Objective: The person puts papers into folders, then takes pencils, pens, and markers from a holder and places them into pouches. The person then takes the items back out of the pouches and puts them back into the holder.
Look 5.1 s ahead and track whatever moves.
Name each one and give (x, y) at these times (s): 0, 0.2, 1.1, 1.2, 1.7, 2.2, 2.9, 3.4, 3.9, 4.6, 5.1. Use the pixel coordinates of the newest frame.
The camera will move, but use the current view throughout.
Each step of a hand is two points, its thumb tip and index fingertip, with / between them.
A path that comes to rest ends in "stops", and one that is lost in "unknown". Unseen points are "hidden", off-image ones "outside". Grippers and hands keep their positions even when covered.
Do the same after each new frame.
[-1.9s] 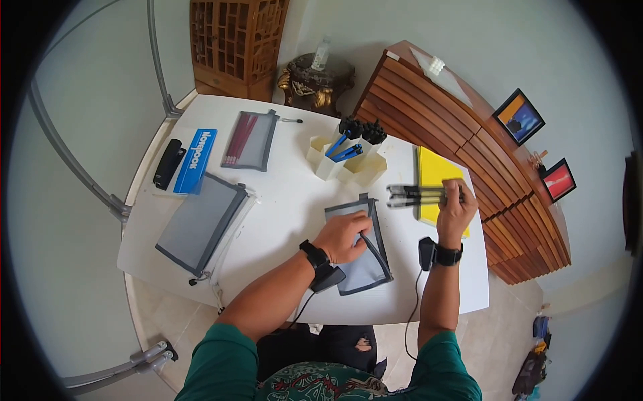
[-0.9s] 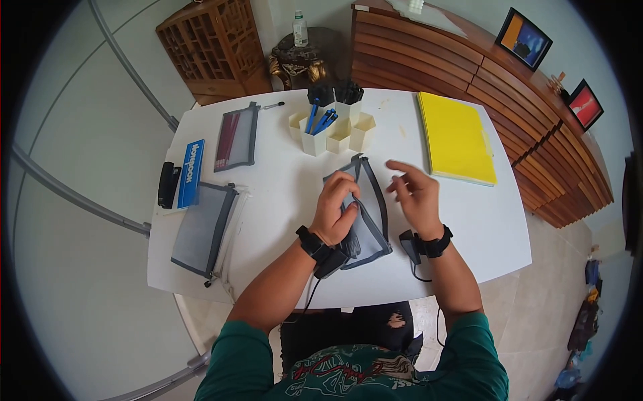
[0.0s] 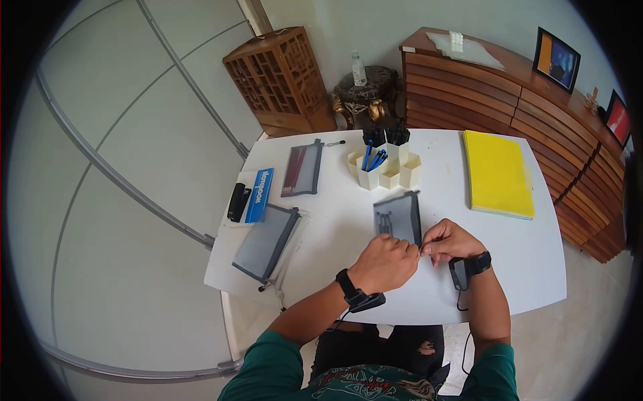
gray mesh zipper pouch: (398, 227) (399, 251) (307, 177) stops
bunch of clear pens with black caps: (386, 225) (366, 212) (303, 175) stops
gray mesh zipper pouch: (266, 242) (266, 242) (273, 231) (269, 239) (272, 243) (341, 252) (401, 234) (399, 240) (400, 241) (395, 231) (398, 244)
bunch of blue pens: (373, 159) (373, 159) (373, 159) (373, 159) (373, 159) (373, 159) (373, 159) (373, 159) (368, 162) (456, 201) (403, 230)
left hand: (412, 260)/(403, 259) (384, 282)/(374, 284) (287, 231)/(281, 214) (275, 248)/(268, 228) (267, 255)/(266, 251) (330, 260)/(327, 259) (406, 247)/(401, 236) (404, 239)/(394, 238) (404, 241)/(397, 239) (395, 229)/(386, 228) (397, 237)/(396, 225)
right hand: (423, 250)/(425, 255) (432, 223)/(432, 231) (424, 233)/(416, 226) (424, 233)/(415, 226) (423, 232)/(416, 226) (414, 240)/(409, 236) (425, 246)/(413, 243) (382, 166)/(388, 149) (354, 150)/(366, 147) (460, 178)/(467, 186) (414, 218)/(408, 211)

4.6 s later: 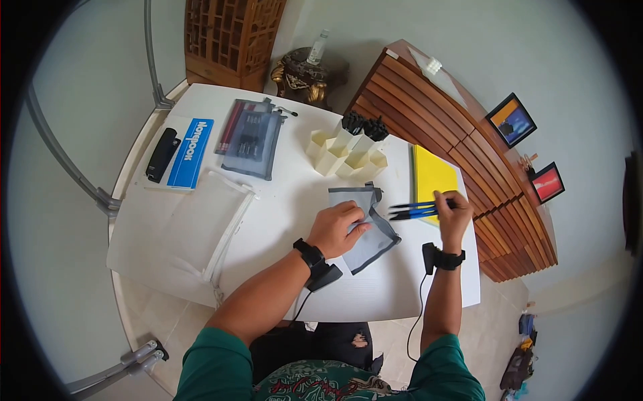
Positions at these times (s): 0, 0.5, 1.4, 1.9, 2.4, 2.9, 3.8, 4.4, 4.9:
gray mesh zipper pouch: (363, 228) (349, 239) (338, 225) (340, 238) (243, 104) (235, 127) stops
bunch of blue pens: (419, 210) (352, 225) (336, 212) (332, 244) (239, 106) (228, 121) stops
white mesh zipper pouch: (209, 223) (209, 223) (209, 223) (209, 223) (209, 223) (211, 230) (212, 233) (355, 233) (364, 233)
left hand: (368, 227)/(358, 224) (361, 233)/(363, 221) (371, 267)/(368, 252) (373, 249)/(358, 255) (269, 140)/(255, 136) (214, 238)/(226, 213) (217, 236)/(220, 228) (356, 223)/(357, 219) (363, 229)/(358, 229)
right hand: (434, 192)/(437, 200) (375, 216)/(366, 208) (377, 266)/(378, 260) (391, 225)/(390, 223) (376, 237)/(370, 226) (376, 236)/(370, 227) (375, 234)/(369, 226) (374, 233)/(370, 228) (395, 193)/(400, 178)

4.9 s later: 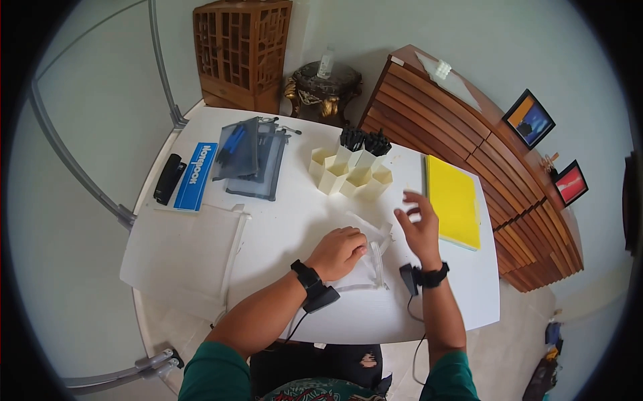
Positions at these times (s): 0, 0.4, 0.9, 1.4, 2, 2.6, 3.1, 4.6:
white mesh zipper pouch: (364, 254) (360, 252) (361, 252) (361, 251) (361, 249) (355, 241) (359, 257) (361, 242)
bunch of black pens: (377, 144) (377, 144) (371, 143) (373, 141) (414, 130) (398, 237) (361, 257) (358, 235)
left hand: (363, 249)/(359, 249) (362, 249)/(357, 248) (362, 249)/(357, 249) (362, 249)/(358, 249) (361, 248)/(358, 248) (350, 227)/(349, 221) (355, 236)/(359, 217) (366, 281)/(368, 269)
right hand: (398, 210)/(403, 194) (381, 131)/(379, 126) (365, 139)/(368, 131) (368, 140)/(370, 134) (433, 104)/(434, 102) (430, 216)/(424, 222) (382, 226)/(380, 231) (380, 257)/(373, 258)

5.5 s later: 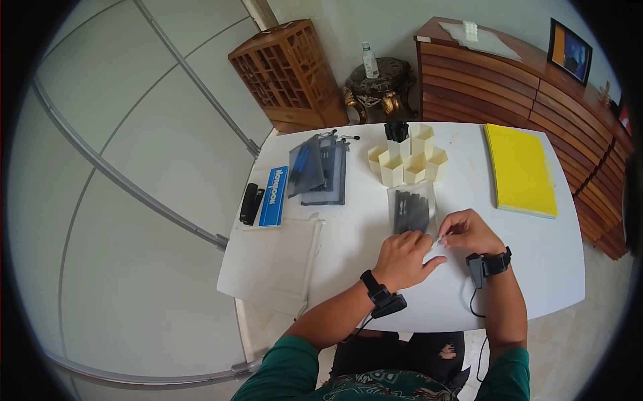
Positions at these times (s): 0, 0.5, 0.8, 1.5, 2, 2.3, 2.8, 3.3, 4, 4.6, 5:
white mesh zipper pouch: (412, 219) (415, 225) (400, 257) (327, 169) stops
bunch of black pens: (410, 215) (412, 221) (398, 262) (325, 167) stops
white mesh zipper pouch: (291, 259) (291, 259) (291, 259) (291, 259) (291, 264) (297, 273) (318, 280) (402, 262) (417, 243) (409, 238) (401, 236)
left hand: (436, 251)/(425, 251) (433, 256)/(422, 261) (377, 257)/(373, 261) (341, 202)/(335, 201) (302, 268)/(304, 243) (305, 273)/(308, 258) (322, 288)/(324, 280) (390, 242)/(388, 236) (420, 239)/(422, 217) (406, 241)/(404, 235) (408, 241)/(411, 231)
right hand: (443, 241)/(442, 236) (448, 234)/(446, 233) (455, 212)/(453, 212) (449, 216)/(445, 215) (448, 217)/(445, 215) (448, 217)/(445, 215) (447, 217)/(444, 216) (424, 243)/(415, 240) (428, 232)/(428, 231) (444, 244)/(442, 244) (385, 134)/(394, 114)

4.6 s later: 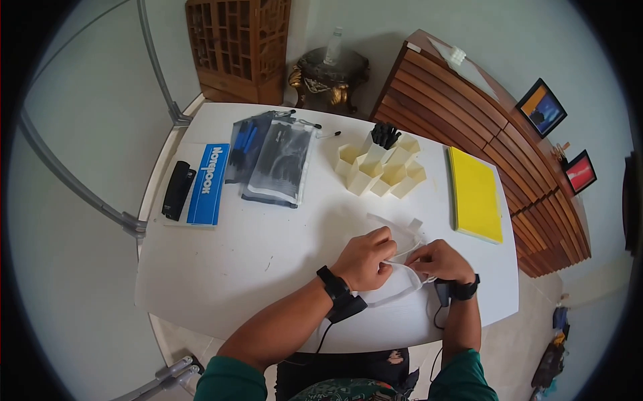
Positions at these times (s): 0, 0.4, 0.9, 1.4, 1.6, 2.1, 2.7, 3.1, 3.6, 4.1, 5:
white mesh zipper pouch: (392, 261) (380, 256) (378, 255) (378, 254) (378, 254) (377, 255) (380, 256) (386, 262) (386, 277) (383, 284) (384, 285)
bunch of black markers: (385, 136) (385, 136) (380, 127) (380, 128) (380, 127) (380, 127) (463, 173) (421, 252) (378, 279) (368, 284) (366, 284)
left hand: (385, 262)/(386, 256) (380, 259)/(387, 250) (381, 259)/(388, 251) (382, 259)/(388, 251) (382, 259)/(388, 250) (381, 258)/(388, 251) (380, 257)/(386, 250) (376, 254)/(383, 251) (381, 252)/(387, 243) (377, 232)/(378, 225) (378, 236)/(376, 225)
right hand: (417, 265)/(413, 264) (385, 138)/(398, 119) (370, 127)/(379, 122) (372, 126)/(376, 120) (373, 125)/(376, 120) (376, 124)/(377, 118) (498, 143)/(492, 144) (454, 225)/(448, 233) (394, 240)/(393, 245) (374, 255)/(370, 244) (376, 266)/(370, 241)

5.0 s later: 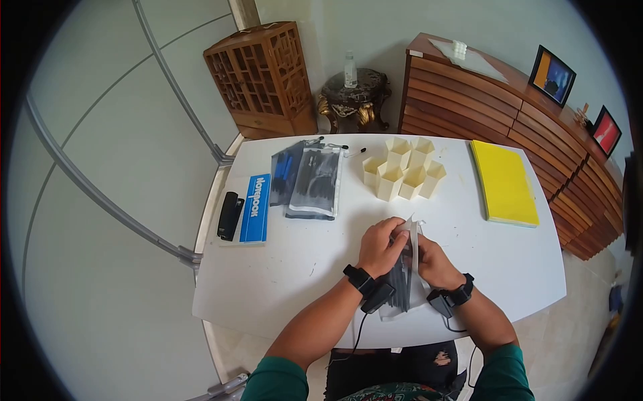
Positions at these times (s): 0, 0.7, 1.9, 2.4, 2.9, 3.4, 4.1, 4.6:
white mesh zipper pouch: (404, 271) (403, 273) (403, 237) (409, 251) (422, 243) (415, 254) (315, 139) (307, 181)
bunch of black markers: (399, 279) (396, 280) (406, 250) (400, 262) (413, 239) (407, 259) (310, 150) (302, 181)
left hand: (405, 233)/(402, 224) (399, 228)/(401, 228) (361, 208)/(361, 205) (403, 231)/(391, 203) (435, 287)/(439, 258) (417, 297)/(412, 295) (313, 188)/(309, 186) (323, 219)/(321, 212)
right hand: (407, 261)/(398, 239) (410, 264)/(403, 244) (432, 243)/(435, 249) (414, 256)/(415, 268) (422, 251)/(412, 252) (432, 274)/(431, 271) (425, 253)/(421, 245) (425, 250)/(420, 244)

